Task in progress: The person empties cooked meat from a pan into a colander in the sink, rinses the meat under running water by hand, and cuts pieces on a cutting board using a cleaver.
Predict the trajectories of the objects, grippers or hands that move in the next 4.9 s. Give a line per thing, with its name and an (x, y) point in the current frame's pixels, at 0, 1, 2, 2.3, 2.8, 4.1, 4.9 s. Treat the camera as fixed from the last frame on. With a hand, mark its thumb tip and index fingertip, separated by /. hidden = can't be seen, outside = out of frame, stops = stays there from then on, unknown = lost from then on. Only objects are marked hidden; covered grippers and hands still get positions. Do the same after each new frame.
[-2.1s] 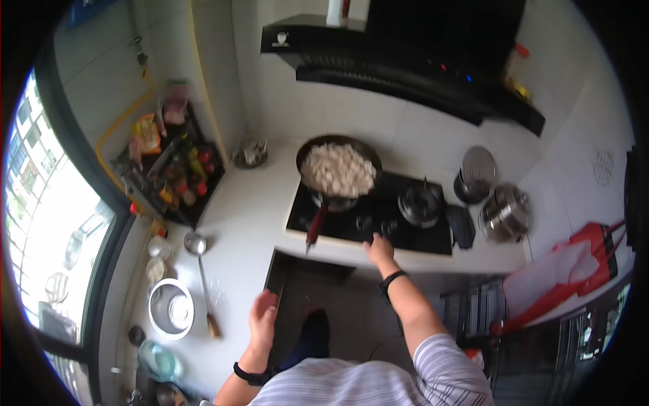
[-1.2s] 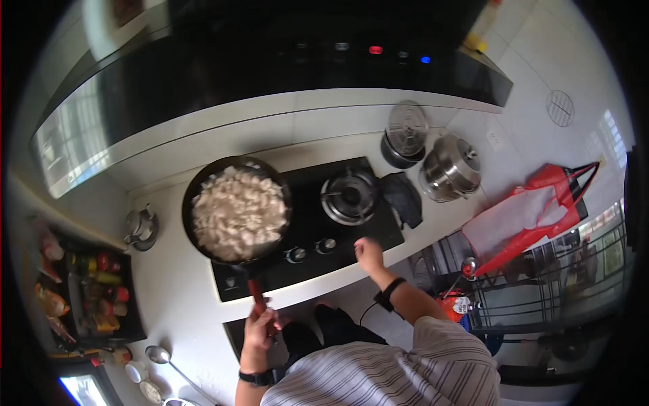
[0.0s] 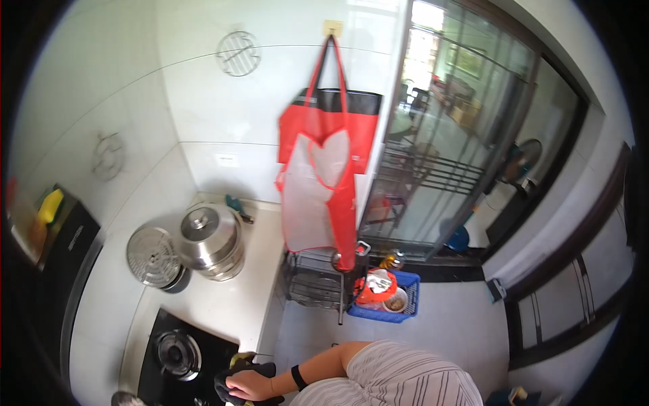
black wok with red handle: (127, 400) (127, 400) (127, 400) (127, 400) outside outside hidden
pale cooked meat pieces: (127, 402) (127, 402) (127, 402) (127, 402) (127, 402) outside hidden
dark grey and yellow cloth: (241, 378) outside outside outside outside outside hidden
left hand: (213, 370)/(219, 364) outside unknown
right hand: (231, 392)/(233, 386) outside outside outside outside outside unknown

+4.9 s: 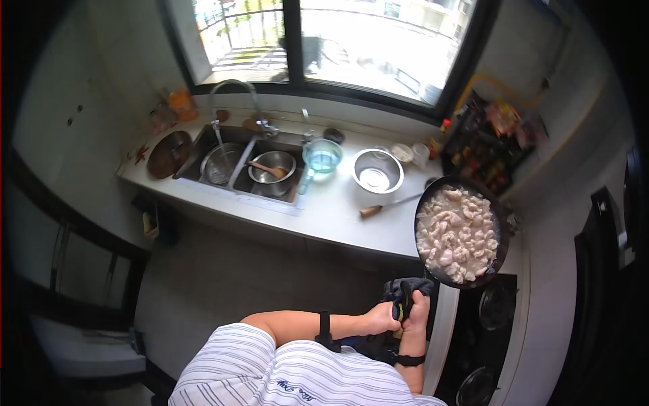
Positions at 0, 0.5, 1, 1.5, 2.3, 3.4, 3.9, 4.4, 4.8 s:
black wok with red handle: (460, 232) (247, 166) (222, 158) (229, 157) (223, 153) (222, 144) (239, 151) (226, 145) (219, 142)
pale cooked meat pieces: (456, 233) (232, 168) (211, 157) (213, 151) (203, 146) hidden hidden (202, 145) (202, 145)
dark grey and yellow cloth: (405, 295) (177, 226) (180, 194) (183, 183) (177, 170) (185, 166) (196, 175) (187, 158) (183, 154)
left hand: (401, 324)/(405, 314) (164, 248)/(171, 246) (173, 206)/(176, 208) (174, 193)/(178, 195) (167, 178)/(167, 181) (175, 175)/(177, 177) (185, 187)/(191, 187) (174, 166)/(176, 169) (170, 160)/(171, 162)
right hand: (413, 290)/(410, 284) (187, 218)/(187, 216) (183, 190)/(185, 187) (186, 180)/(187, 178) (179, 170)/(179, 171) (191, 165)/(189, 164) (193, 172)/(195, 171) (189, 160)/(189, 160) (186, 156)/(186, 157)

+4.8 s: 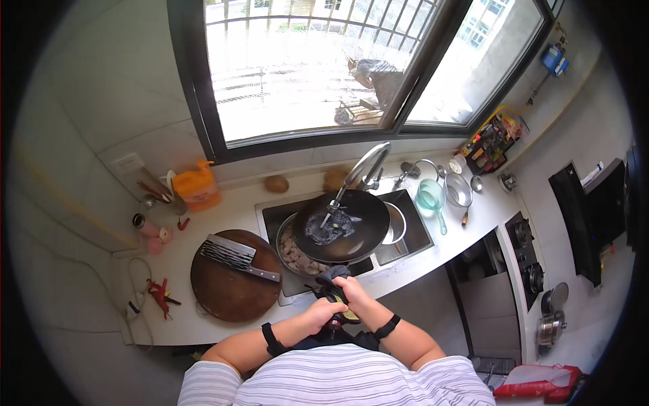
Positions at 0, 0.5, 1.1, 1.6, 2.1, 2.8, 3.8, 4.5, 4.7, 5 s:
black wok with red handle: (341, 227) (322, 218) (354, 217) (361, 223) (414, 237) (528, 270) (529, 229) stops
dark grey and yellow cloth: (333, 283) (301, 285) (343, 288) (345, 297) (385, 305) (512, 293) (523, 237) (531, 256) (538, 264) (546, 297)
left hand: (346, 307)/(347, 308) (314, 309)/(304, 304) (352, 312)/(355, 311) (341, 319)/(352, 323) (389, 331)/(393, 331) (517, 306)/(515, 308) (527, 244)/(525, 244) (534, 257)/(530, 257) (545, 264)/(536, 266) (549, 254)/(547, 253)
right hand: (332, 280)/(329, 283) (312, 284)/(302, 281) (340, 288)/(341, 282) (337, 294)/(352, 289) (387, 303)/(388, 299) (517, 291)/(516, 290) (526, 236)/(524, 235) (539, 257)/(528, 260) (544, 265)/(539, 262) (551, 292)/(550, 293)

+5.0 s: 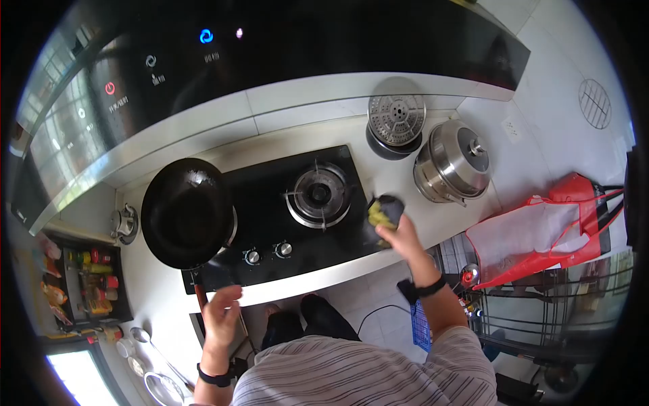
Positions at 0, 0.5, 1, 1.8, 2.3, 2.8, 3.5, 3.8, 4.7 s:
black wok with red handle: (188, 213) (188, 213) (188, 213) (188, 213) (188, 213) (188, 213) (189, 217) (188, 212) (186, 237)
dark grey and yellow cloth: (384, 216) (404, 221) (305, 288) (163, 320) (160, 258) stops
left hand: (239, 302)/(238, 291) (180, 325)/(181, 319) (157, 358)/(155, 353) (154, 402)/(154, 401) (165, 388)/(162, 382) (190, 330)/(199, 320) (218, 316)/(217, 306) (215, 317)/(215, 305) outside
right hand: (377, 228)/(381, 211) (395, 241)/(394, 223) (281, 294)/(297, 283) (162, 332)/(155, 328) (185, 339)/(174, 331) (250, 263)/(248, 249) (252, 261)/(253, 250) (252, 262)/(253, 251) (250, 386)/(248, 386)

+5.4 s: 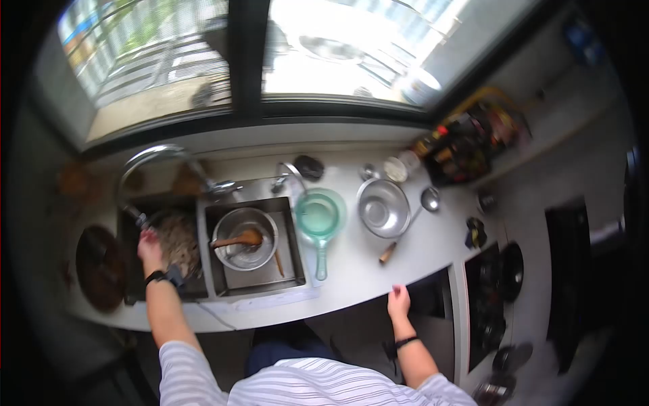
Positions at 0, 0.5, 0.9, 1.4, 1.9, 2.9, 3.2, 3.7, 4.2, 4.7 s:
steel ladle with wooden handle: (410, 223) (417, 229) (455, 269) (193, 281) (179, 262) (185, 268) (197, 264) (396, 303) (512, 300) (509, 287)
chrome gooseneck faucet: (157, 151) (155, 152) (152, 154) (155, 165) (155, 165) (155, 165) (167, 160) (168, 145) (189, 172) (189, 172)
left hand: (145, 233)/(143, 229) (155, 224)/(154, 215) (146, 219)/(150, 213) (151, 234)/(155, 228) (168, 255)/(162, 235) (166, 246)/(165, 241) (155, 226)/(157, 219) (167, 214)/(171, 212) (293, 277)/(273, 266) (477, 284)/(483, 274)
right hand: (392, 291)/(395, 287) (398, 250)/(398, 249) (423, 329)/(429, 320) (225, 327)/(226, 315) (202, 312)/(201, 300) (214, 315)/(215, 298) (237, 313)/(231, 305) (389, 375)/(398, 365) (502, 318)/(502, 315) (507, 300)/(503, 299)

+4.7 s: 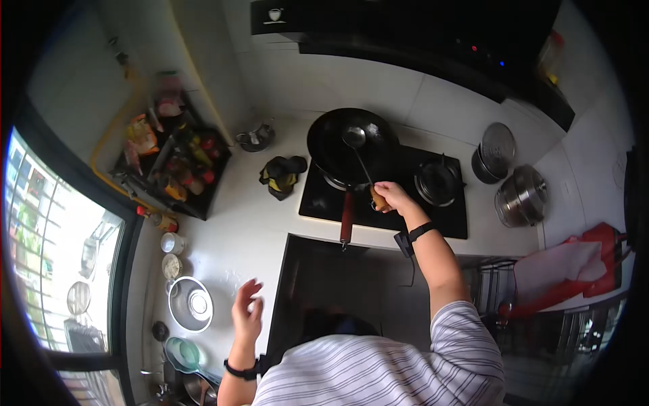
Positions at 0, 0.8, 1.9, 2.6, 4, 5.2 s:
black wok with red handle: (353, 147) (355, 144) (363, 128) (353, 145) (326, 177) (326, 177)
steel ladle with wooden handle: (365, 168) (349, 170) (393, 130) (376, 162) hidden hidden
left hand: (258, 301)/(252, 282) (357, 219)/(355, 220) (355, 185)/(354, 185) (349, 221)/(346, 216) outside outside
right hand: (378, 186)/(376, 185) (381, 208)/(385, 200) (423, 154)/(426, 156) (400, 175)/(398, 183) outside outside

